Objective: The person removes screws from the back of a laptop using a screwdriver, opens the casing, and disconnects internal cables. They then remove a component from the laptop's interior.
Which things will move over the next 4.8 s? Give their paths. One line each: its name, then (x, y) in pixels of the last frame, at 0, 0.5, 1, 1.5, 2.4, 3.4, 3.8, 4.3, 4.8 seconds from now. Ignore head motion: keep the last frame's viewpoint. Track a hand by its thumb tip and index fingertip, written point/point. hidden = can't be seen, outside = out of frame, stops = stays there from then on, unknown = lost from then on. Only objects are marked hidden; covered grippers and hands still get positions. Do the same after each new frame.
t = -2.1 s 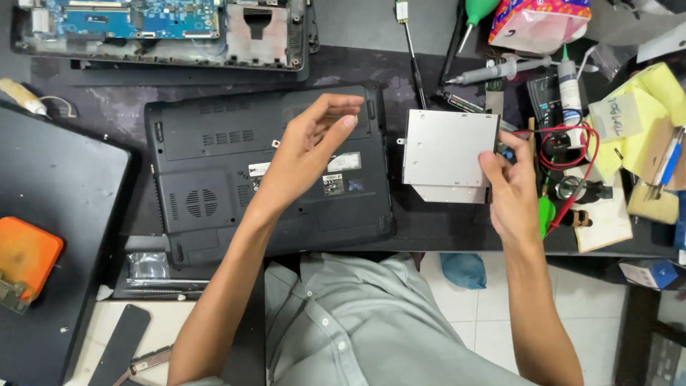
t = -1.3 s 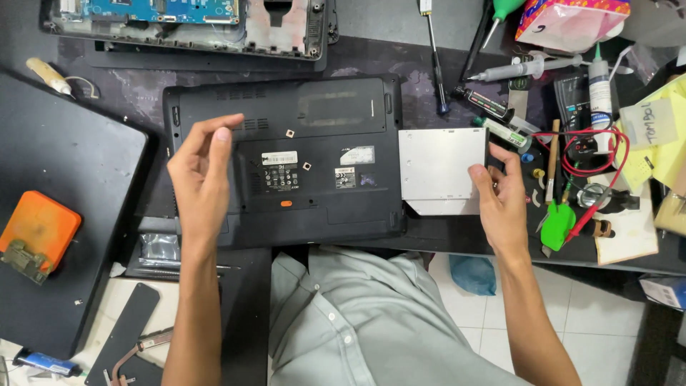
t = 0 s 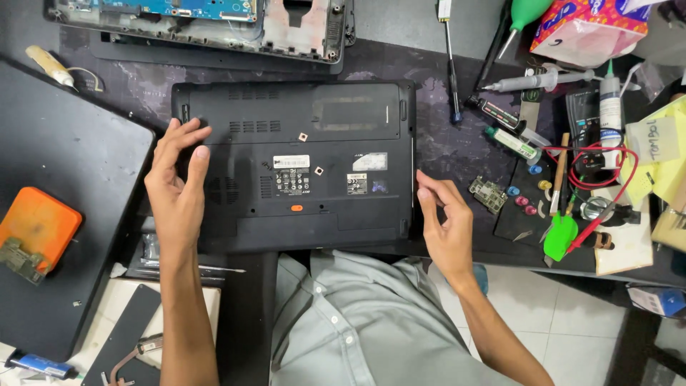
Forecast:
black screwdriver with blue cap: (453, 86) (453, 86) (459, 72) (469, 98) (483, 106) (545, 88) (409, 112) (349, 127) (367, 117)
small black and silver magnet piece: (444, 9) (444, 9) (424, 18) (424, 26) hidden (440, 8) (439, 21) stops
left hand: (206, 148)/(206, 132) (221, 160)/(214, 136) (348, 116)/(349, 96) (447, 30)/(447, 10) (463, 33)/(463, 33) (412, 35)/(427, 3) (272, 134)/(272, 122) (265, 159)/(264, 152) (267, 157)/(266, 150)
right hand: (420, 190)/(418, 172) (423, 176)/(419, 172) (454, 80)/(459, 62) (464, 104)/(472, 82) (492, 116)/(491, 108) (548, 96)/(606, 73) (432, 103)/(446, 88) (358, 125)/(368, 110) (375, 114)/(389, 100)

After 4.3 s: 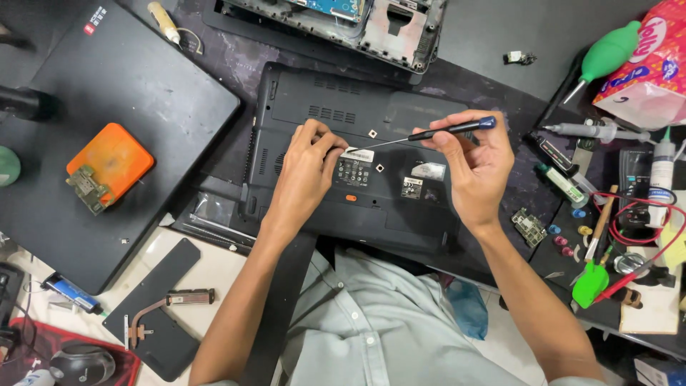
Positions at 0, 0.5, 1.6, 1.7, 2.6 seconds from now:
black screwdriver with blue cap: (431, 134) (449, 127) (554, 128) (549, 129) (527, 122)
left hand: (340, 151)/(341, 144) (342, 150)/(343, 143) (447, 175)/(457, 137) stops
right hand: (442, 132)/(453, 121) (459, 126)/(474, 115) (568, 125)/(651, 114) (561, 129)/(630, 117) (531, 126)/(574, 118)

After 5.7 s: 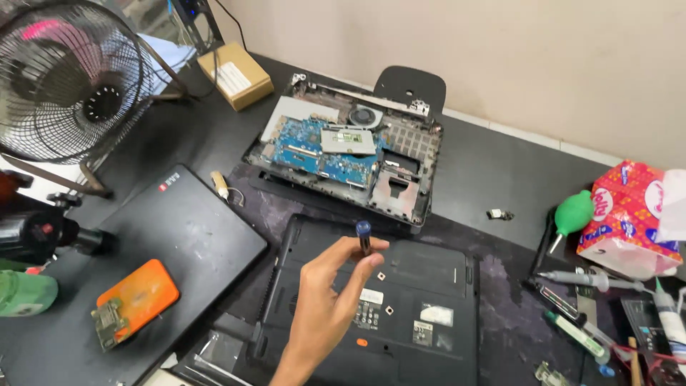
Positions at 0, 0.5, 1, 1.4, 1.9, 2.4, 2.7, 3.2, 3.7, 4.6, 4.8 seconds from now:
black screwdriver with blue cap: (366, 244) (349, 242) (361, 263) (401, 259) (425, 240) (424, 250) (421, 253) (417, 257) (429, 259) (405, 263) (397, 262)
left hand: (375, 257)/(376, 244) (362, 259)/(364, 245) (367, 277)/(368, 258) (378, 283)/(375, 254) (339, 285)/(348, 278) (341, 284)/(338, 281) (339, 275)/(334, 274) (336, 273)/(328, 271) (353, 283)/(347, 274) (384, 298)/(381, 255) (385, 299)/(382, 257)

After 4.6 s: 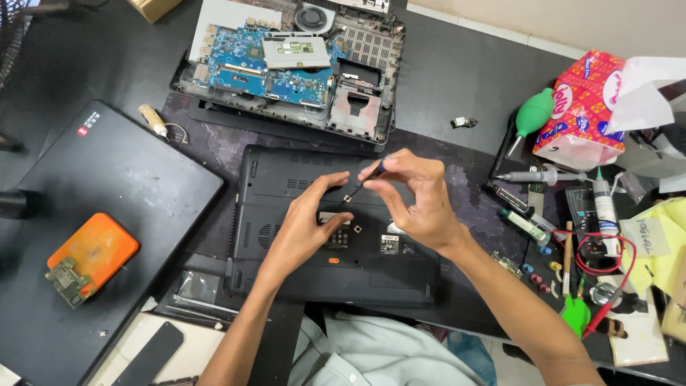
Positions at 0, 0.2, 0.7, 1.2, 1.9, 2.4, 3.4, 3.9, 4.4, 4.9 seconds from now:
black screwdriver with blue cap: (370, 177) (360, 176) (354, 173) (374, 176) (533, 182) (547, 177) (664, 172) (576, 147) (551, 131) (576, 156)
black marker: (510, 199) (510, 199) (510, 199) (510, 199) (534, 201) (549, 197) hidden hidden hidden hidden
clear syringe with gray paste: (536, 177) (536, 177) (536, 177) (536, 177) (536, 177) (536, 177) (523, 176) (516, 176) (534, 180) outside
left hand: (352, 217)/(345, 173) (353, 217)/(346, 175) (352, 213)/(343, 179) (371, 190)/(373, 185) (521, 195)/(503, 192) (530, 199)/(544, 179) (651, 179)/(652, 182) (565, 162)/(562, 167) (543, 147)/(543, 153) (564, 173)/(562, 178)
right hand: (375, 184)/(394, 159) (357, 191)/(382, 166) (352, 188)/(369, 168) (404, 192)/(427, 161) (523, 212)/(538, 191) (560, 216)/(568, 196) outside (590, 181)/(594, 171) (599, 184)/(602, 173) outside

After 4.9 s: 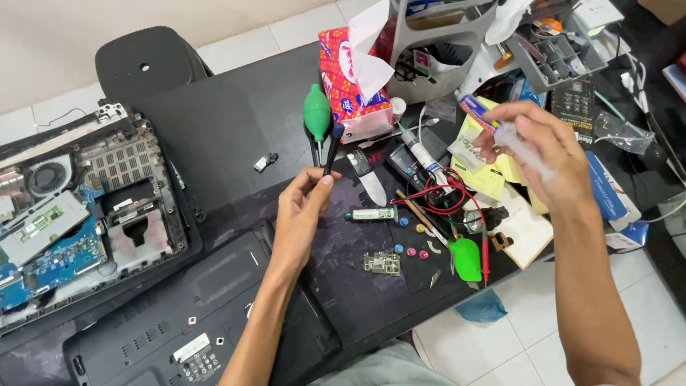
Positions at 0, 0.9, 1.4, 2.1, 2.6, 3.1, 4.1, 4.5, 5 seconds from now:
black screwdriver with blue cap: (330, 159) (364, 173) (365, 173) (372, 173) (378, 173) (385, 170) (363, 176) (342, 177) (284, 209)
white glue bottle with green tip: (422, 155) (422, 155) (423, 148) (465, 134) hidden hidden hidden hidden hidden
red and black multimeter leads: (442, 194) (442, 194) (442, 194) (442, 194) (442, 194) (442, 194) (445, 159) (444, 158) (442, 173)
left hand: (330, 179)/(337, 181) (361, 188)/(368, 191) (364, 190)/(370, 192) (370, 191)/(377, 191) (376, 190)/(383, 190) (383, 187)/(390, 187) (362, 194)/(371, 194) (343, 196)/(353, 185) (261, 251)/(249, 226)
right hand: (509, 121)/(496, 122) (463, 33)/(460, 32) (429, 153)/(431, 139) (475, 149)/(462, 120) unknown

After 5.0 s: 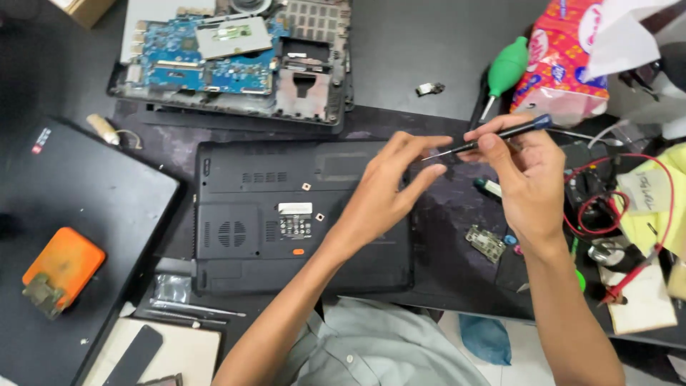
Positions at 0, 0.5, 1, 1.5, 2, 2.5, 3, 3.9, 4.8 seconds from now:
black screwdriver with blue cap: (469, 146) (361, 116) (328, 125) (317, 146) (318, 147) (203, 155) (211, 159) (209, 176) (224, 142)
left hand: (438, 170)/(444, 140) (270, 208)/(274, 196) (265, 203)/(259, 201) (260, 195)/(259, 188) (253, 195)/(255, 190) (196, 194)/(187, 171) (229, 201)/(227, 185) (235, 203)/(237, 188) (275, 217)/(274, 212)
right hand: (488, 136)/(488, 126) (375, 109)/(383, 79) (338, 121)/(348, 91) (327, 141)/(339, 120) (331, 139)/(347, 126) (225, 157)/(213, 127) (228, 163)/(218, 131) (210, 181)/(211, 158) (236, 139)/(236, 95)

